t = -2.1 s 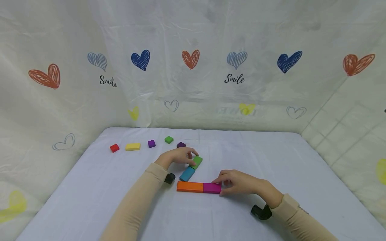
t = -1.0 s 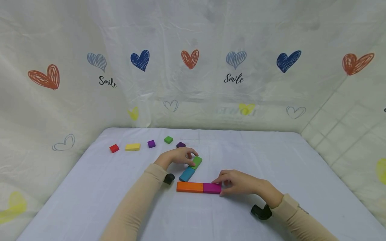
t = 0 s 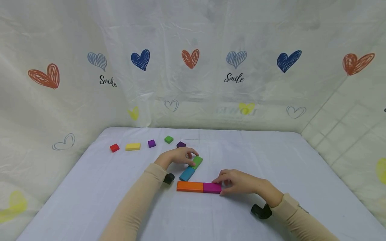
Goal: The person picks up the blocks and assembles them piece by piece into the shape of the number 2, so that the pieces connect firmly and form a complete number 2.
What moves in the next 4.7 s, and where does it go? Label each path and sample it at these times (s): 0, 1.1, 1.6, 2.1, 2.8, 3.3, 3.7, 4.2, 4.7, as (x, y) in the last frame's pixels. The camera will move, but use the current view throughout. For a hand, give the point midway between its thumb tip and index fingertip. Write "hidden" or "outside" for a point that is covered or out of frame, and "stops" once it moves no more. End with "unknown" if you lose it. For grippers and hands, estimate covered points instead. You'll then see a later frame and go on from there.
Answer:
small dark purple block: (181, 145) (181, 145) (181, 145) (181, 145) (182, 145) (182, 145) (182, 145) (185, 145) (190, 146)
left hand: (202, 162) (184, 147) (176, 143) (183, 142) (186, 145) (186, 146) (187, 146) (191, 146) (195, 147)
right hand: (221, 191) (212, 180) (206, 178) stops

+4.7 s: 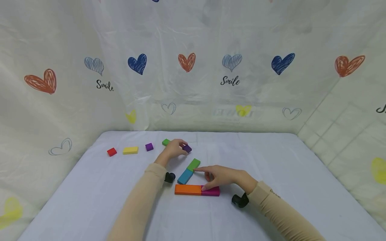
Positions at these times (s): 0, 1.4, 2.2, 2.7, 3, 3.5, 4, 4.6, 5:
small dark purple block: (187, 149) (192, 151) (195, 152) (195, 153) stops
left hand: (192, 149) (198, 152) (200, 152) stops

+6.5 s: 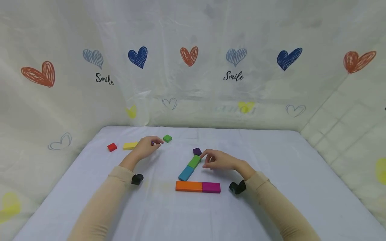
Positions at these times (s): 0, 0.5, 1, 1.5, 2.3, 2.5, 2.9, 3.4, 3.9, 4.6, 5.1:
small green block: (167, 139) (167, 139) (167, 139) (168, 138) (169, 138) (168, 137) (170, 138) (176, 138) (181, 139) (188, 141) (190, 142)
left hand: (167, 144) (167, 140) (172, 135) (173, 138) (173, 138) (172, 138) (174, 138) (180, 139) (186, 139) (193, 141) (195, 143)

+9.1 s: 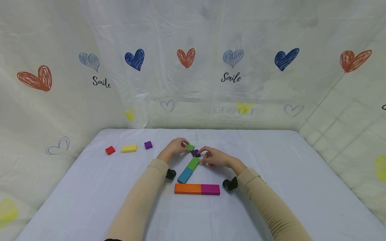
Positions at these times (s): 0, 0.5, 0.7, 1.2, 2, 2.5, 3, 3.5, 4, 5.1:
left hand: (194, 148) (194, 148) (193, 148) (190, 146) (170, 144) (151, 144) (151, 145) (152, 145) (153, 145) (160, 143)

